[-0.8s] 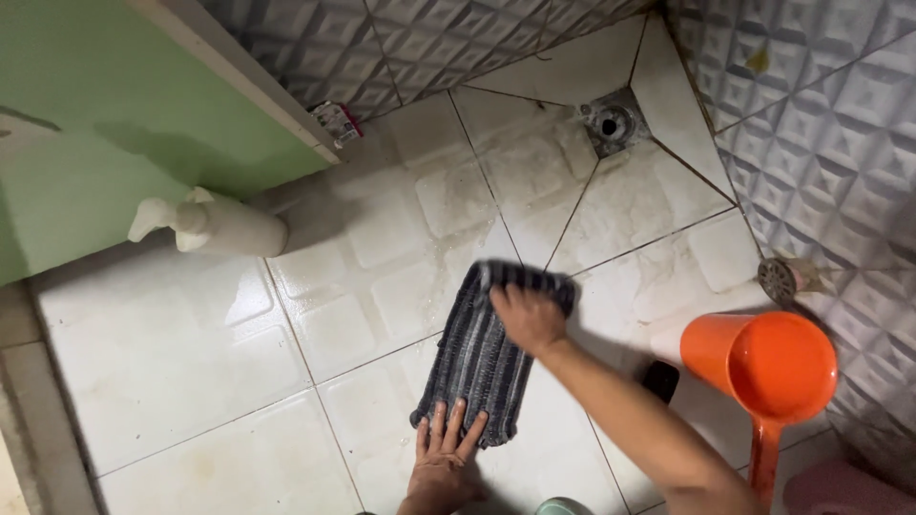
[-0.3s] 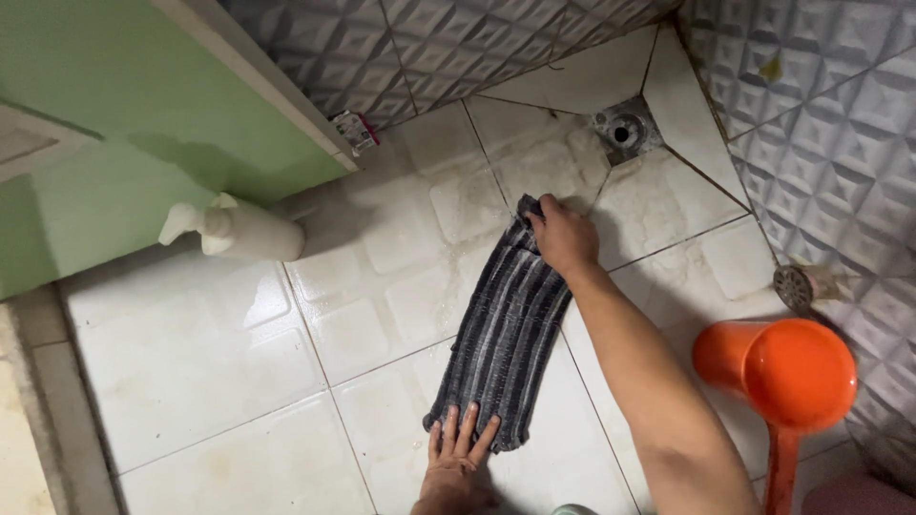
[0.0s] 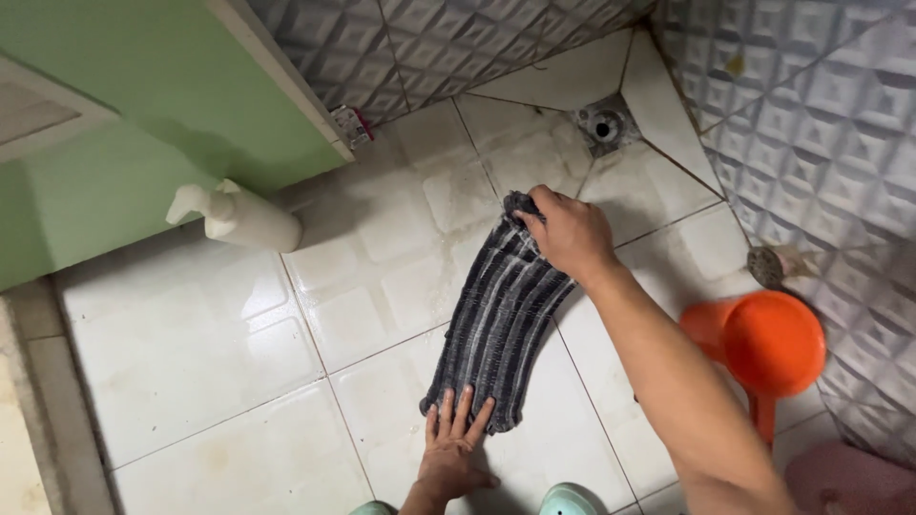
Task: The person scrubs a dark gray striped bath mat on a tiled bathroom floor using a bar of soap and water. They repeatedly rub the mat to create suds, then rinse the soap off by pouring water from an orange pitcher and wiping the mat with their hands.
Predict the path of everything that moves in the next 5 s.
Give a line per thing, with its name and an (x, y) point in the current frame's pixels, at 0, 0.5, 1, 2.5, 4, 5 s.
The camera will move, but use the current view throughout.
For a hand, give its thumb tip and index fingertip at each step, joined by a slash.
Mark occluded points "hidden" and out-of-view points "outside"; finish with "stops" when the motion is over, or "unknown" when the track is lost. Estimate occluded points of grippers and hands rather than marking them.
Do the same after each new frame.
dark gray striped mat: (501, 315) (547, 279) (532, 295) (513, 339) (506, 356) (502, 378)
left hand: (499, 491)/(489, 400) (506, 447)/(499, 397) (465, 428)/(453, 392) (514, 483)/(514, 421) (511, 482)/(513, 422) (508, 478)/(514, 422)
right hand: (520, 214)/(536, 206) (580, 260)/(597, 236) (506, 360)/(511, 348) (519, 251)/(536, 213) (513, 256)/(512, 249) (491, 333)/(495, 334)

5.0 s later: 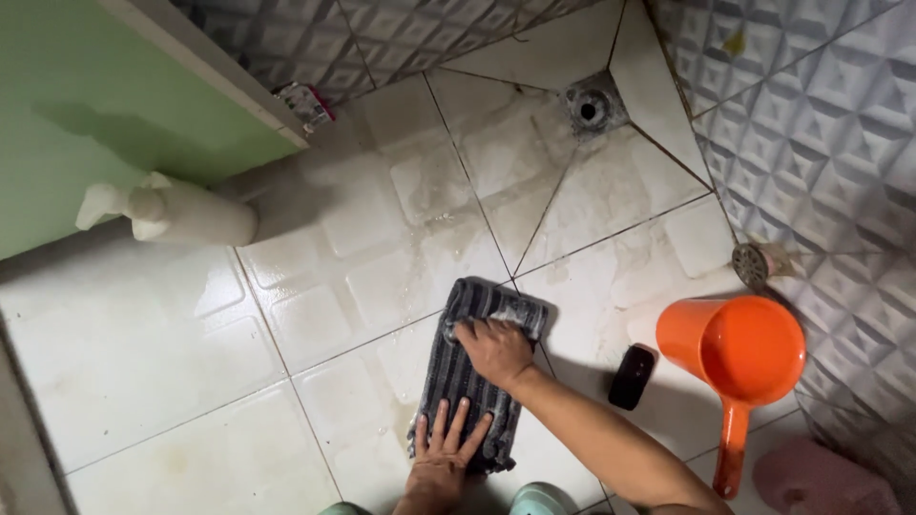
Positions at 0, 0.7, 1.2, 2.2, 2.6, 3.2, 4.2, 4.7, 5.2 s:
dark gray striped mat: (474, 372) (477, 354) (472, 364) (473, 362) (473, 375) (477, 361) (471, 365) (480, 346) (491, 329)
right hand: (463, 327)/(468, 328) (484, 246)/(494, 241) (436, 378)/(421, 362) (479, 287)/(477, 280) (461, 406)/(458, 388) (488, 292)/(485, 285) (439, 375)/(430, 365) (491, 252)/(482, 247) (515, 222)/(531, 200)

